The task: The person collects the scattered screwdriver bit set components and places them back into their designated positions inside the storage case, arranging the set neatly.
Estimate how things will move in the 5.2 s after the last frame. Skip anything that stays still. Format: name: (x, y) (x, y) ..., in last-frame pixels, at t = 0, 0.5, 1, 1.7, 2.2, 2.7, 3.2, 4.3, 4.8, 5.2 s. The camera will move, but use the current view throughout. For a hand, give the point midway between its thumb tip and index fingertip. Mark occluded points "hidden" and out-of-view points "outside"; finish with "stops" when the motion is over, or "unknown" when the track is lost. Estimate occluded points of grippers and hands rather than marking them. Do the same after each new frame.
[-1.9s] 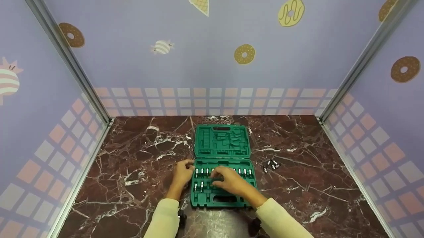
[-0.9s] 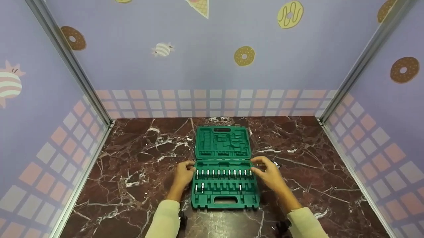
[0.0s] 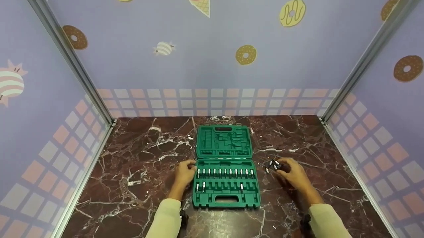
silver and black bit socket: (279, 166) (279, 166) (280, 167) (279, 164) (265, 165) (239, 172) (219, 179) (209, 184) stops
right hand: (275, 163) (276, 164) (277, 165) (276, 159) (261, 161) (237, 170) (216, 177) (206, 180) stops

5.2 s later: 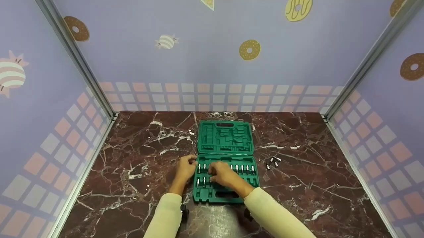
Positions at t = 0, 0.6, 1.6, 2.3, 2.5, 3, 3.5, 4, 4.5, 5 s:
right hand: (207, 175) (207, 175) (207, 175) (207, 174) (206, 174) (206, 174) (211, 172) (231, 162) (256, 156) (271, 152)

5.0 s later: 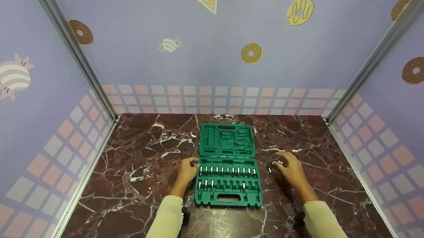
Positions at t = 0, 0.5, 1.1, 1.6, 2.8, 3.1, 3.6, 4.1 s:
silver and black bit socket: (280, 162) (280, 162) (280, 162) (282, 161) (262, 162) (250, 165) (234, 172) (223, 179)
right hand: (273, 155) (277, 156) (277, 159) (279, 158) (257, 159) (246, 163) (230, 171) (220, 178)

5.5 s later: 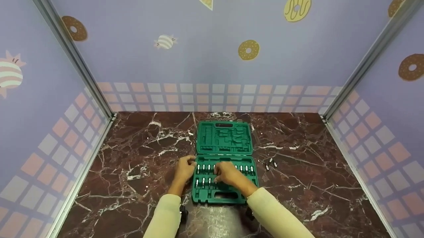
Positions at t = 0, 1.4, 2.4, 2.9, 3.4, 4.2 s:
right hand: (212, 175) (239, 164) (270, 160) (272, 160) (275, 159) (263, 160)

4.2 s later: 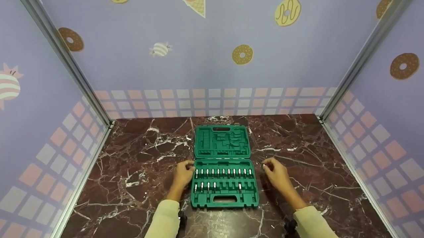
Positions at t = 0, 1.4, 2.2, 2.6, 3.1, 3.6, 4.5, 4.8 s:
silver and black bit socket: (264, 165) (222, 183) stops
right hand: (261, 162) (218, 181) (216, 181) (217, 180) (217, 179) (216, 179) (233, 168) (247, 162)

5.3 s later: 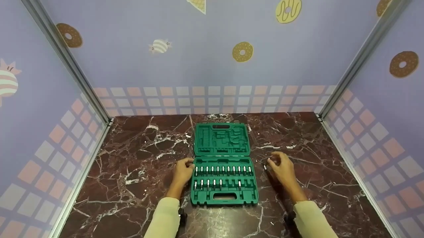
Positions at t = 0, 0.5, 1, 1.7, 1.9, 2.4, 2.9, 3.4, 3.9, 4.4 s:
silver and black bit socket: (269, 159) (269, 159) (269, 159) (270, 158) (270, 158) (269, 159) (261, 161) (246, 167) (233, 175) (227, 180)
right hand: (267, 154) (267, 156) (266, 157) (268, 156) (268, 155) (265, 156) (257, 158) (243, 163) (230, 172) (224, 177)

